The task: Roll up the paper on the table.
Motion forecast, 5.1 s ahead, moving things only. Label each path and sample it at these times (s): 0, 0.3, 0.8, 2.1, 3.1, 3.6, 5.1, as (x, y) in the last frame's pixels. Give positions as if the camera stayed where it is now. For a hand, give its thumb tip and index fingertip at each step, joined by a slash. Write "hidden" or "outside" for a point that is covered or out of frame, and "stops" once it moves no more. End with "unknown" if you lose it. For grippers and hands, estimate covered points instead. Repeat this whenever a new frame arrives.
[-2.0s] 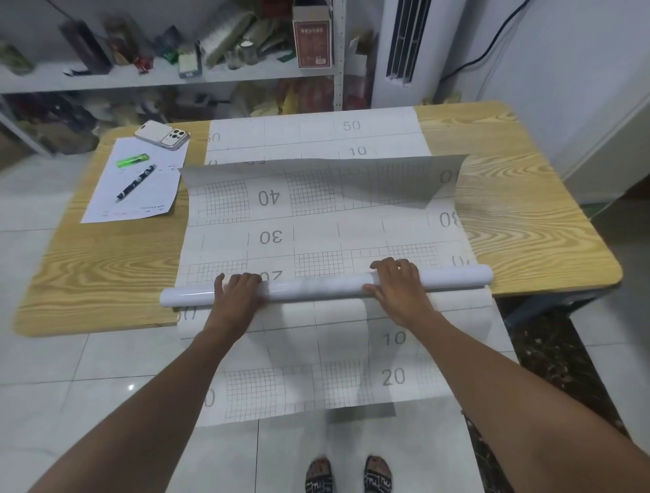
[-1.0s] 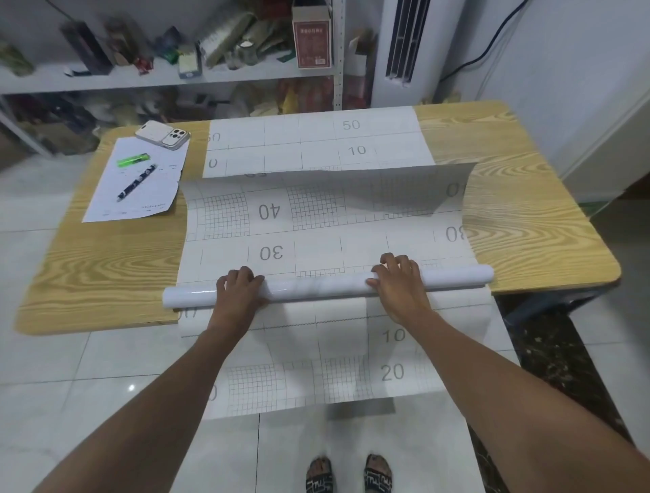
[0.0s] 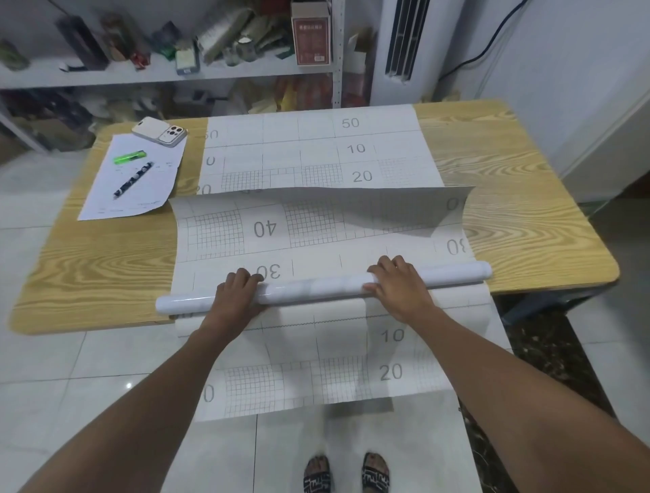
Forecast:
white glossy paper roll with grid backing: (323, 288) (325, 285) (325, 287) (322, 268) (320, 257) (321, 257) (328, 269)
left hand: (263, 310)/(257, 284) (264, 300)/(260, 274) (261, 312)/(255, 281) (256, 289)/(252, 266) (249, 280)/(246, 254) (240, 267)/(249, 253) (259, 282)/(254, 265)
right hand: (364, 281)/(371, 267) (356, 292)/(369, 267) (364, 295)/(375, 272) (373, 283)/(379, 258) (364, 250)/(371, 237) (365, 255)/(375, 242) (371, 264)/(371, 250)

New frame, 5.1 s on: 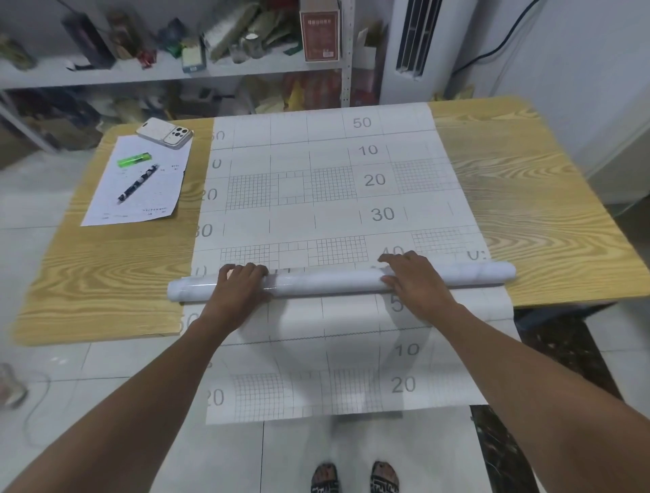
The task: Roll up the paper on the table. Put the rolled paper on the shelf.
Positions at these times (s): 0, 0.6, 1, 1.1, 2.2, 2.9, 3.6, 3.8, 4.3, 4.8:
white glossy paper roll with grid backing: (339, 281) (337, 267) (337, 249) (334, 235) outside outside outside outside outside outside
left hand: (267, 294)/(261, 275) (282, 288)/(271, 255) (267, 267)/(260, 248) (260, 255)/(252, 236) unknown
right hand: (386, 276)/(385, 261) (367, 277)/(378, 255) (373, 256)/(384, 237) (372, 239)/(386, 223) outside outside outside outside outside outside

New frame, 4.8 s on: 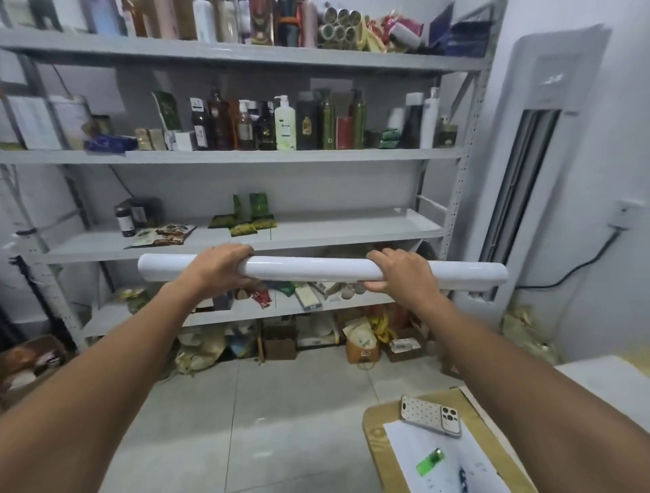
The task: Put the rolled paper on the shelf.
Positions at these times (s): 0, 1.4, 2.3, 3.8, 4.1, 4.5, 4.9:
white glossy paper roll with grid backing: (320, 269) (337, 198) (370, 199) (369, 215) stops
left hand: (255, 281)/(255, 260) (309, 201)/(308, 193) (346, 202)/(343, 194) (348, 218)/(345, 214) (347, 217)/(349, 208) stops
right hand: (363, 283)/(373, 260) (352, 203)/(359, 197) (384, 208)/(388, 200) (379, 214)/(380, 210) (380, 219)/(376, 209) (381, 219)/(377, 209) (377, 213)/(376, 209)

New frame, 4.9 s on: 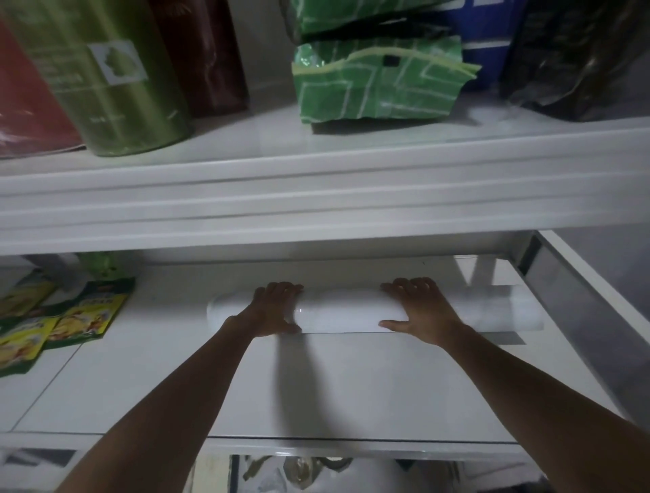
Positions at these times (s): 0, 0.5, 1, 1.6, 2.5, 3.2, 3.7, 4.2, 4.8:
white glossy paper roll with grid backing: (362, 309) (360, 326) (361, 321) (363, 331) (360, 353) (358, 341) (360, 320) (360, 330) (357, 337)
left hand: (301, 328)/(302, 283) (292, 339)/(295, 295) (287, 350)/(296, 301) (305, 338)/(306, 295) (307, 337)/(299, 294) (302, 357)/(304, 290) (294, 362)/(292, 291) (310, 355)/(299, 293) (293, 326)/(289, 297)
right hand: (382, 324)/(389, 292) (384, 349)/(392, 298) (393, 342)/(397, 298) (380, 345)/(390, 303) (379, 337)/(389, 305) (385, 357)/(383, 302) (378, 333)/(383, 279) (370, 354)/(380, 291) (375, 333)/(382, 295)

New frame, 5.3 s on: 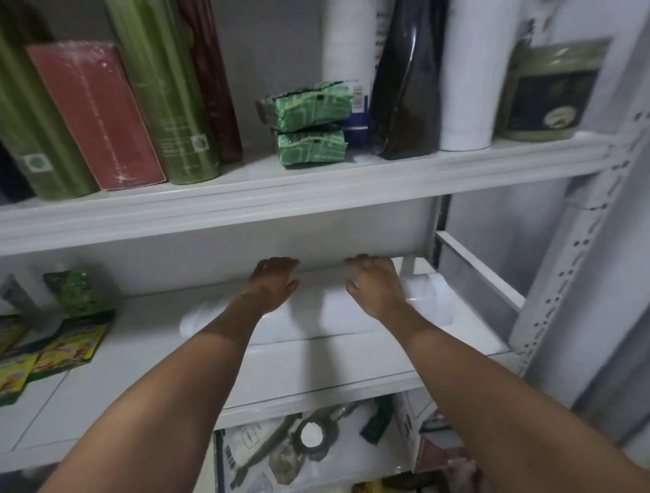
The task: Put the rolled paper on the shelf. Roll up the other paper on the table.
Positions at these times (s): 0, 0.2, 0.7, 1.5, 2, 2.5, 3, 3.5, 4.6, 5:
left hand: (297, 278)/(298, 257) (352, 282)/(353, 259) outside unknown
right hand: (350, 279)/(347, 260) (399, 286)/(398, 267) outside unknown

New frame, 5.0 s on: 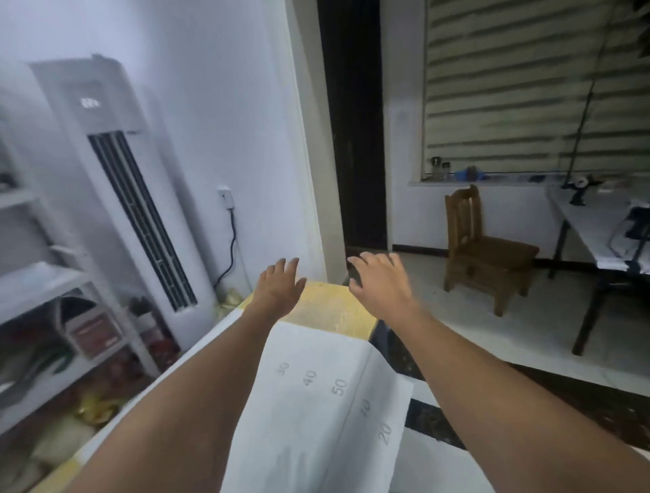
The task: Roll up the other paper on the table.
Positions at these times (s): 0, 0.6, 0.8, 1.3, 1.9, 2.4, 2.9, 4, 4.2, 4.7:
large white numbered grid paper sheet: (279, 422) (279, 422) (279, 422) (279, 422) (261, 399) (255, 388) (236, 374) (243, 358) (241, 362) (239, 364)
left hand: (302, 276)/(293, 256) (206, 327)/(187, 309) (188, 349)/(166, 333) (224, 386)/(204, 377) (276, 436)/(244, 428) (254, 423)/(238, 413) (293, 430)/(264, 414) (290, 415)/(283, 410) (298, 442)/(284, 421) (284, 439)/(280, 423)
right hand: (352, 275)/(352, 258) (263, 300)/(251, 288) (249, 318)/(233, 304) (253, 342)/(239, 332) (262, 386)/(249, 380) (279, 415)/(265, 404) (264, 404)/(250, 395) (301, 407)/(298, 402) (300, 408)/(293, 400) (313, 405)/(303, 397)

